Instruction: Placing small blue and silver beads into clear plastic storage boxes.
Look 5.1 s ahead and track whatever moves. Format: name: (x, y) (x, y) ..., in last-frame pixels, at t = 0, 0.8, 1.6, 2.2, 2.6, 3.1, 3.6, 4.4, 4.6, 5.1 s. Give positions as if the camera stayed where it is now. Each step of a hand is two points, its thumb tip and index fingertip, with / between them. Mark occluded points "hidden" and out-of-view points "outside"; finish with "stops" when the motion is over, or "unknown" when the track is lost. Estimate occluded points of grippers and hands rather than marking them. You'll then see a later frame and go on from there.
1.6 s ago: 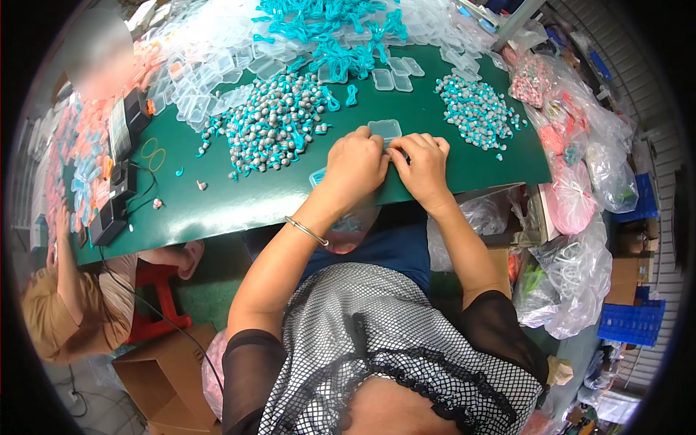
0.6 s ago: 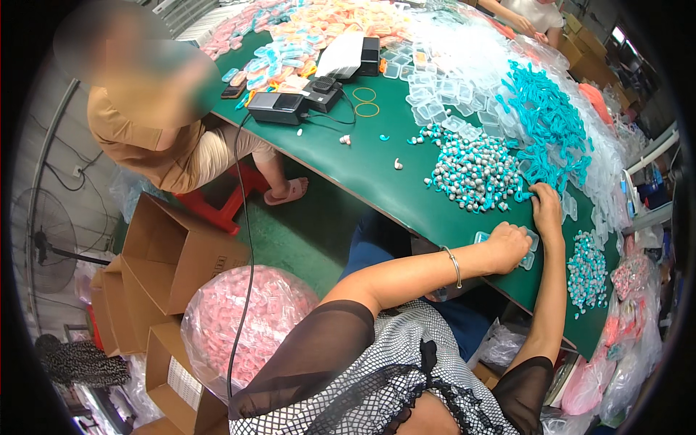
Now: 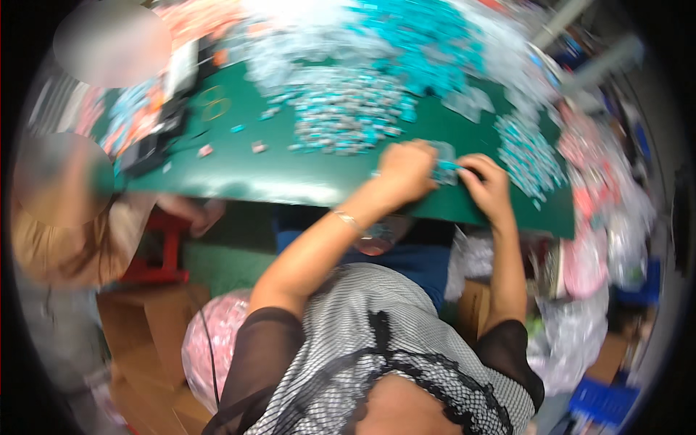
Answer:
clear plastic box: (444, 164) (447, 171) (417, 177) (268, 113) (150, 90) (130, 93) hidden hidden hidden hidden
clear plastic box: (476, 99) (476, 99) (484, 102) (450, 155) (453, 156) (456, 157) (441, 167) (434, 177) stops
silver and teal bead: hidden hidden hidden hidden hidden hidden hidden (394, 180) (422, 184) (420, 185)
silver and teal bead: hidden hidden hidden hidden hidden hidden hidden hidden (493, 135) (432, 187)
left hand: (432, 185)/(427, 163) (440, 183)/(444, 149) (410, 186)/(410, 172) (266, 126)/(256, 115) (155, 86)/(149, 86) (132, 86)/(126, 83) (305, 146)/(306, 139) (388, 178)/(390, 170) (418, 181)/(419, 174) (423, 187)/(420, 179)
right hand: (463, 172)/(462, 166) (453, 164)/(456, 150) (451, 129)/(457, 109) (452, 178)/(457, 175) (454, 178)/(455, 173) (455, 181)/(456, 173) (442, 190)/(448, 186) (502, 132)/(503, 128) (492, 137)/(490, 135) (434, 187)/(442, 185)

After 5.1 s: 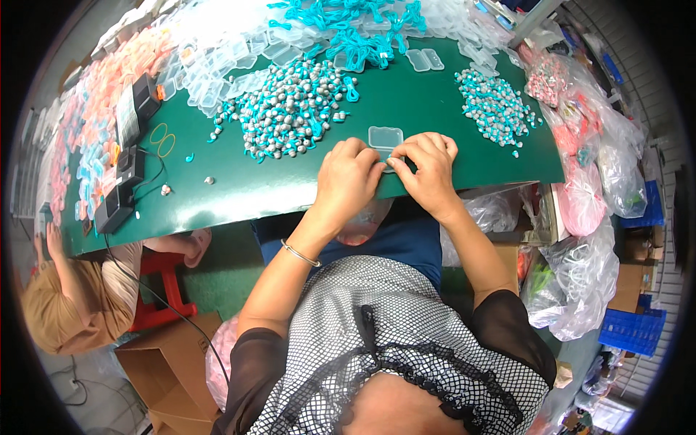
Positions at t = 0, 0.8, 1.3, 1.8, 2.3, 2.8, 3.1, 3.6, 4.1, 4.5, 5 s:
clear plastic box: (385, 147) (377, 153) (373, 152) (375, 154) (380, 164) (350, 169) (329, 178) stops
clear plastic box: (424, 60) (424, 60) (424, 60) (424, 60) (424, 60) (424, 60) (420, 72) (394, 126) (399, 135) (396, 142) (396, 142)
coiled teal cord: (351, 89) (370, 91) (372, 160) (377, 159) (381, 167) hidden hidden hidden hidden hidden hidden
left hand: (380, 165)/(374, 158) (376, 178)/(367, 149) (377, 180)/(366, 151) (376, 179)/(364, 152) (380, 175)/(372, 143) (346, 181)/(343, 164) (326, 188)/(324, 174) (305, 118)/(316, 112) (343, 114)/(344, 111) (337, 116)/(344, 114) (370, 134)/(371, 123)
right hand: (392, 161)/(399, 158) (377, 96)/(379, 94) (391, 156)/(386, 149) (399, 143)/(387, 131) (398, 169)/(390, 150) (379, 115)/(379, 104) (415, 87)/(417, 77) (398, 125)/(392, 116) (405, 136)/(404, 128) (452, 92)/(449, 87) (459, 77)/(456, 76)

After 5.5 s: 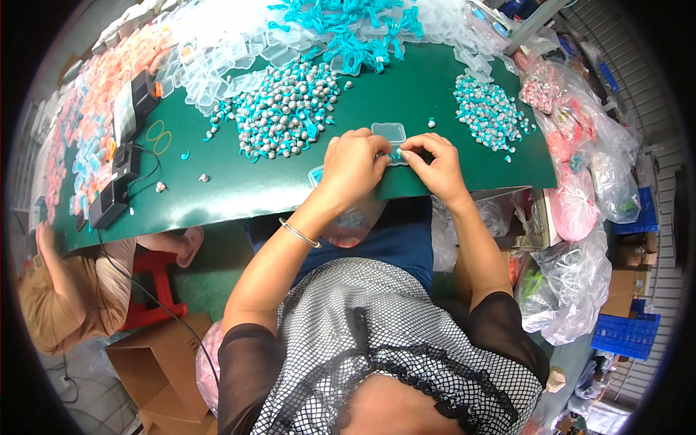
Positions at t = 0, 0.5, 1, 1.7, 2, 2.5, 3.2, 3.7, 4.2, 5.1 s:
clear plastic box: (390, 144) (388, 137) (385, 138) (398, 153) (390, 144) (386, 144) (387, 146) (391, 153) (400, 162) (389, 168)
coiled teal cord: (311, 127) (311, 127) (311, 127) (318, 120) (383, 99) (386, 151) (392, 152) (393, 156) hidden hidden
left hand: (386, 159)/(385, 151) (384, 162)/(382, 144) (383, 161)/(379, 141) (387, 166)/(382, 149) (391, 171)/(384, 149) (384, 171)/(376, 151) (383, 173)/(377, 148) (388, 173)/(379, 136) (393, 170)/(386, 158) (347, 163)/(347, 147)
right hand: (403, 154)/(404, 149) (400, 153)/(403, 153) (408, 148)/(410, 145) (331, 116)/(313, 118) (380, 102)/(373, 93) (402, 149)/(395, 141) (414, 145)/(404, 135) (399, 137)/(396, 126) (404, 167)/(400, 152) (367, 69)/(368, 66)

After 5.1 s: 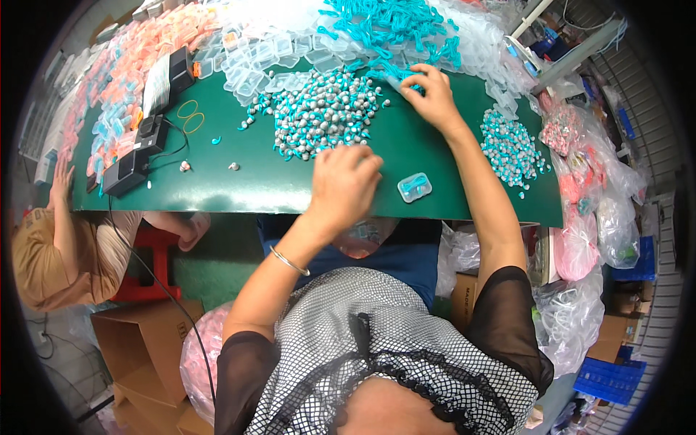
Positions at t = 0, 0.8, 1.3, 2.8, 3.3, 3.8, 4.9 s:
clear plastic box: (400, 84) (419, 151) (418, 153) (416, 141) (418, 147) (422, 151) (425, 152)
coiled teal cord: (409, 78) (428, 146) (423, 157) hidden (437, 160) (430, 155) (424, 161)
silver and teal bead: hidden hidden (452, 151) (421, 158) hidden hidden hidden
left hand: (375, 177)/(378, 162) (378, 152)/(374, 150) (377, 158)/(378, 152) (415, 161)/(413, 152) (413, 169)/(412, 145) (409, 168)/(409, 158) (414, 171)/(416, 147)
right hand: (403, 91)/(405, 87) (427, 171)/(426, 165) (452, 155)/(454, 146) (426, 159)/(426, 154) (449, 162)/(440, 148) (444, 161)/(442, 152) (437, 159)/(436, 152)

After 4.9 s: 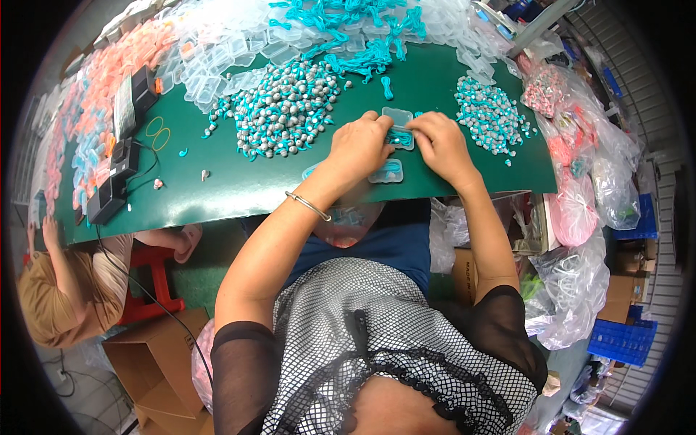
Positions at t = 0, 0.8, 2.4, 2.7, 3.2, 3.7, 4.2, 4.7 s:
clear plastic box: (398, 129) (397, 136) (381, 149) (292, 100) (69, 149) hidden hidden hidden
clear plastic box: hidden hidden hidden hidden hidden (248, 84) (236, 86) (381, 138)
coiled teal cord: (419, 114) (419, 114) (419, 114) (419, 114) (419, 114) (421, 123) (411, 127) (407, 126)
left hand: (388, 150)/(388, 126) (382, 150)/(377, 136) (377, 165)/(370, 143) (301, 106)/(296, 87) (80, 133)/(82, 131) (99, 101)/(98, 96) (233, 97)/(234, 90) (375, 163)/(374, 162)
right hand: (412, 135)/(410, 128) (407, 136)/(408, 128) (383, 153)/(380, 136) (313, 97)/(311, 62) (418, 156)/(416, 135) (429, 139)/(426, 127) (417, 132)/(411, 122) (409, 134)/(405, 118)

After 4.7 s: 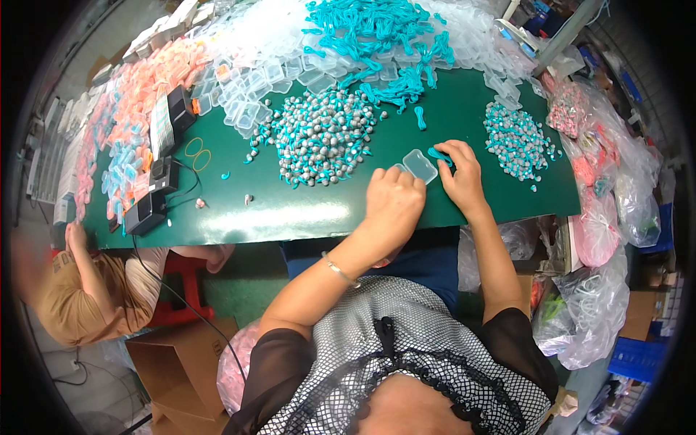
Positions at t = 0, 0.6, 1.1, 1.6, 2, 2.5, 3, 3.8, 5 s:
clear plastic box: (415, 169) (401, 184) (406, 178) (408, 177) (408, 177) (405, 177) (403, 178) (410, 189) hidden
coiled teal cord: (439, 156) (437, 158) (436, 157) (436, 157) (436, 157) (437, 158) (401, 187) hidden hidden
silver and teal bead: hidden hidden hidden (375, 184) (401, 187) (399, 191) hidden hidden hidden
silver and teal bead: hidden hidden hidden hidden (437, 183) (412, 191) hidden hidden hidden
left hand: (410, 193)/(409, 192) (365, 154)/(366, 147) (367, 186)/(364, 181) (372, 187)/(371, 181) (397, 187)/(398, 180) (402, 193)/(399, 173) (400, 203)/(394, 176) (404, 196)/(398, 180) (473, 224)/(479, 215)
right hand: (441, 162)/(438, 147) (437, 166)/(433, 153) (405, 202)/(414, 180) (489, 143)/(487, 139) (445, 181)/(442, 174) (436, 170)/(435, 156) (418, 187)/(412, 177) (412, 198)/(411, 181) outside

